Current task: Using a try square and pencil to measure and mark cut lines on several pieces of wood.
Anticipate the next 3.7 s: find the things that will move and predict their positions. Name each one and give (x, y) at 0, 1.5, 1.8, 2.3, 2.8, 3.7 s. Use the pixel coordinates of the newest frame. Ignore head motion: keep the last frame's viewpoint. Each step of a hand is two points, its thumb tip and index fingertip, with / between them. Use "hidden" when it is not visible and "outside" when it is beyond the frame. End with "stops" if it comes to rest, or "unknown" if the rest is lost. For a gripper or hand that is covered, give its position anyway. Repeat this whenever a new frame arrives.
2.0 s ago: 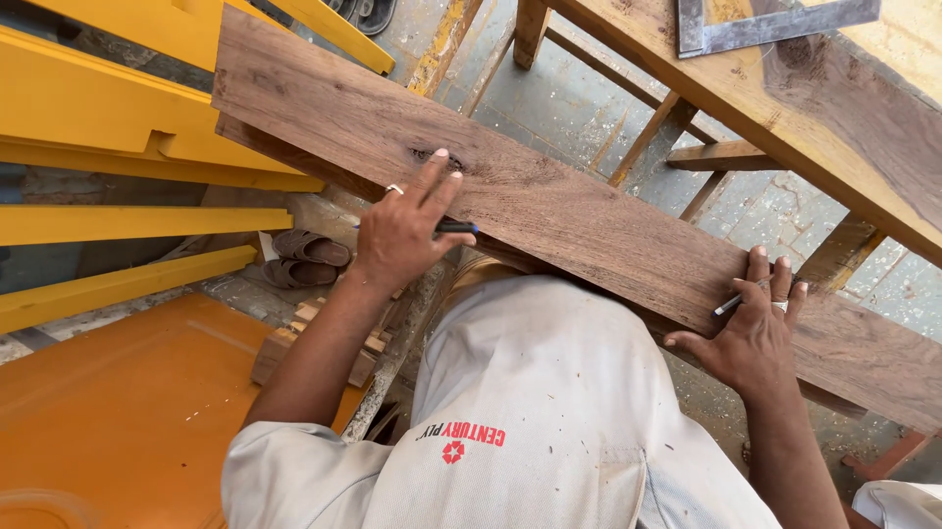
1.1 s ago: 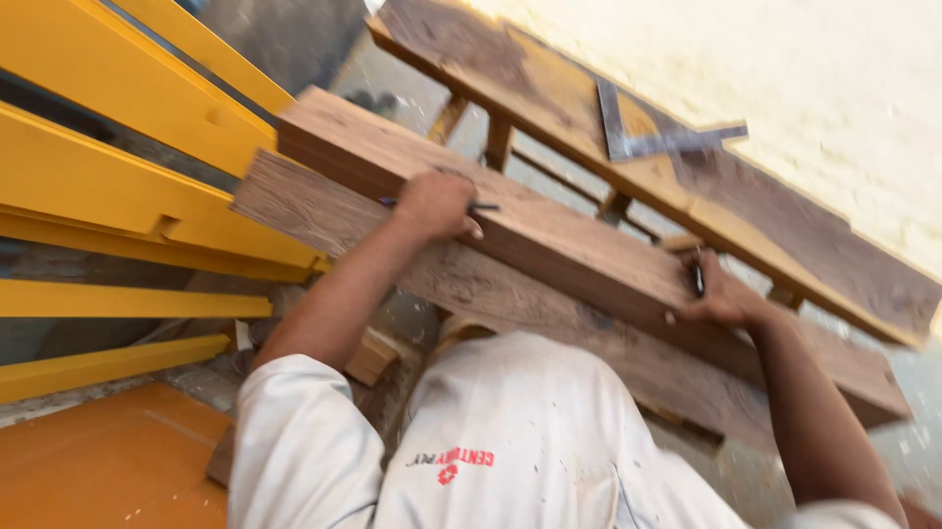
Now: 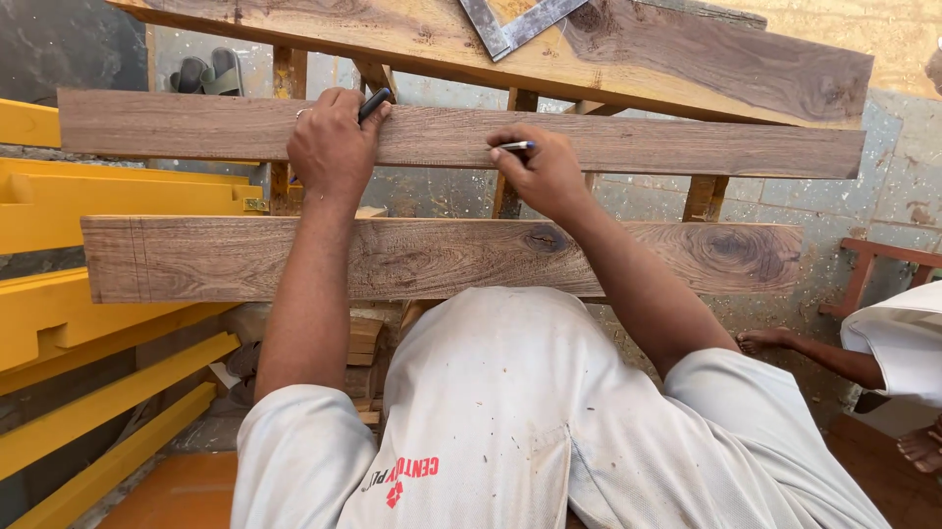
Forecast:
wide dark wooden plank: (464, 137) (463, 173) (475, 176) (489, 178) (552, 146) (537, 216)
black pen with blue ends: (369, 106) (368, 201) (364, 200) (367, 194) (386, 128) (380, 200)
short silver marking pen: (515, 145) (511, 142) (604, 126) (823, 174) (856, 170) (835, 251)
left hand: (390, 109)/(355, 110) (394, 203)/(365, 183) (392, 203)/(368, 184) (390, 194)/(365, 174) (406, 198)/(364, 107) (403, 255)/(369, 172)
right hand: (502, 148)/(500, 140) (498, 157)/(503, 161) (583, 147)/(584, 150) (794, 160)/(813, 151) (837, 150)/(853, 151) (820, 234)/(827, 242)

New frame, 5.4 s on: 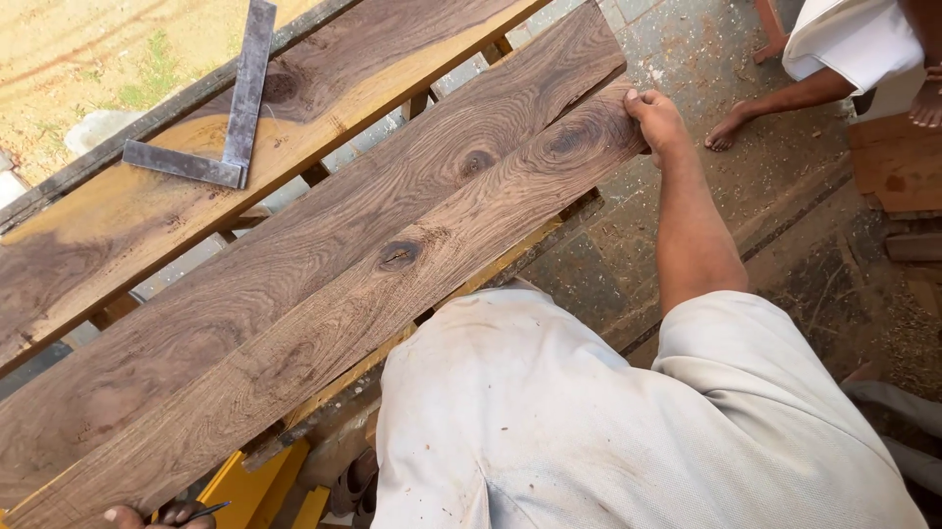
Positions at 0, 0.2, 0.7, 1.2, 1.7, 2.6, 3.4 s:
wide dark wooden plank: (309, 247) (309, 247) (309, 247) (309, 247) (309, 247) (309, 247) (337, 236)
narrower knotted wooden plank: (331, 316) (335, 327) (356, 305) (359, 299) (351, 322) (345, 313) (368, 310)
black pen with blue ends: (199, 513) (187, 520) (190, 491) (195, 484) (186, 503) (177, 503) (185, 310)
short silver marking pen: hidden hidden hidden hidden hidden (640, 74) (450, 92)
left hand: (117, 523)/(136, 507) (112, 518)/(145, 492) (120, 503)/(156, 475) (127, 495)/(165, 474) (124, 507)/(155, 490) (112, 512)/(130, 498) (177, 308)/(169, 296)
right hand: (629, 94)/(624, 105) (625, 97)/(636, 91) (635, 67)/(640, 51) (638, 59)/(643, 49) (635, 71)/(638, 64) (626, 73)/(629, 65) (437, 124)/(438, 97)

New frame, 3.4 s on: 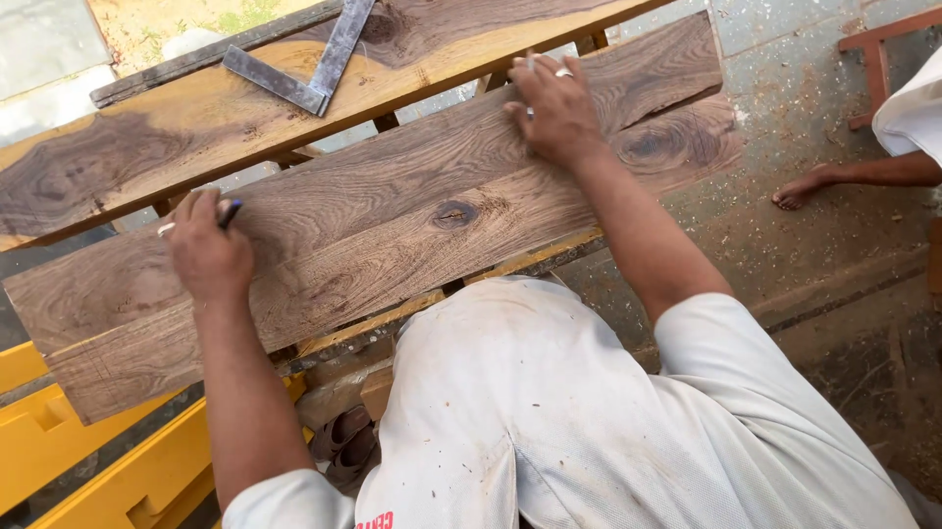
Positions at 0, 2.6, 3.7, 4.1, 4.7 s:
wide dark wooden plank: (383, 185) (361, 186) stops
metal try square: (322, 82) (322, 82) (313, 56) (458, 150) (475, 148)
black pen with blue ends: (227, 215) (365, 174) (790, 257) (814, 151) (798, 71)
left hand: (220, 211)/(216, 198) (362, 166)/(361, 158) (323, 116)/(300, 104) (467, 206)/(440, 194) (621, 206)/(554, 161)
right hand: (508, 96)/(517, 69) (551, 191)/(577, 98) (784, 238)/(737, 240) (800, 121)/(785, 116) (793, 49)/(773, 56)

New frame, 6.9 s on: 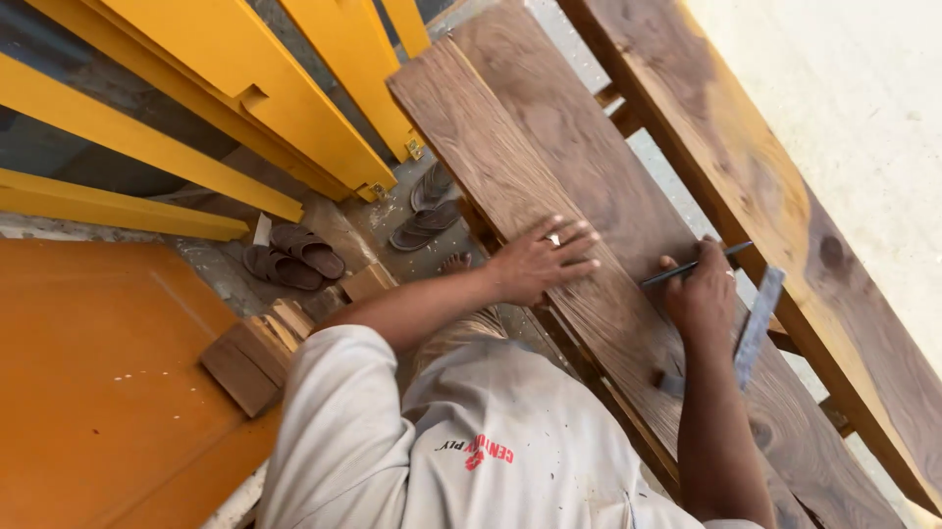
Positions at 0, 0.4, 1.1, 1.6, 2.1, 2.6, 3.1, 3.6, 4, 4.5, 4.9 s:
narrower knotted wooden plank: (603, 316) (603, 316) (556, 265) (598, 286) stops
metal try square: (745, 356) (745, 356) (721, 364) (765, 392) outside outside outside outside outside outside (845, 474)
black pen with blue ends: (695, 264) (676, 238) (715, 336) (745, 412) outside outside outside outside outside outside outside
left hand: (554, 311)/(600, 262) (537, 274)/(587, 238) (444, 55)/(443, 34) (669, 405)/(721, 366) outside outside outside outside outside outside (842, 439)/(859, 424)
right hand: (665, 262)/(704, 247) (648, 227)/(684, 227) (714, 378)/(740, 383) (749, 405)/(759, 409) outside outside outside outside outside outside outside

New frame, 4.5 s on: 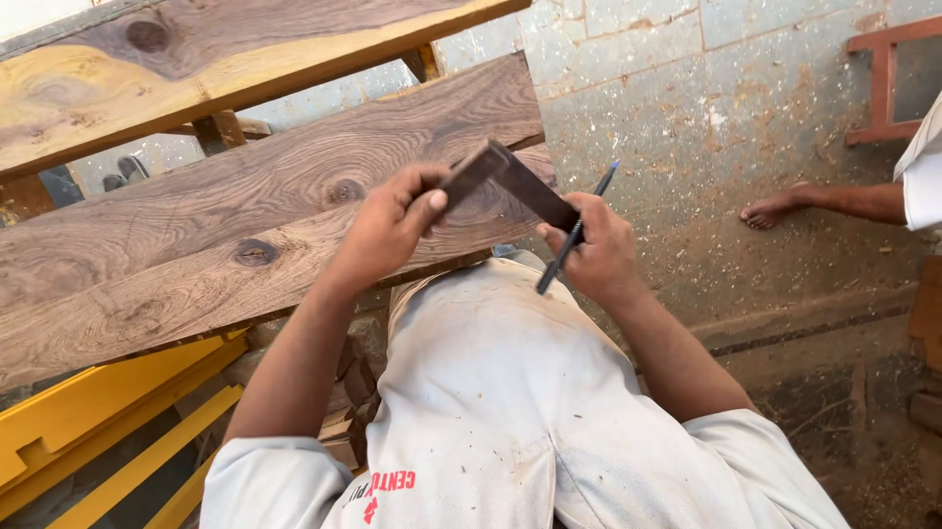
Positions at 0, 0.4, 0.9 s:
metal try square: (508, 169) (452, 107) (458, 104)
black pen with blue ends: (577, 229) (515, 230) (580, 218)
left hand: (452, 202)/(461, 195) (411, 94)/(402, 62) (424, 90)/(412, 59)
right hand: (538, 232)/(564, 203) (492, 233)/(505, 211) (559, 206)/(571, 193)

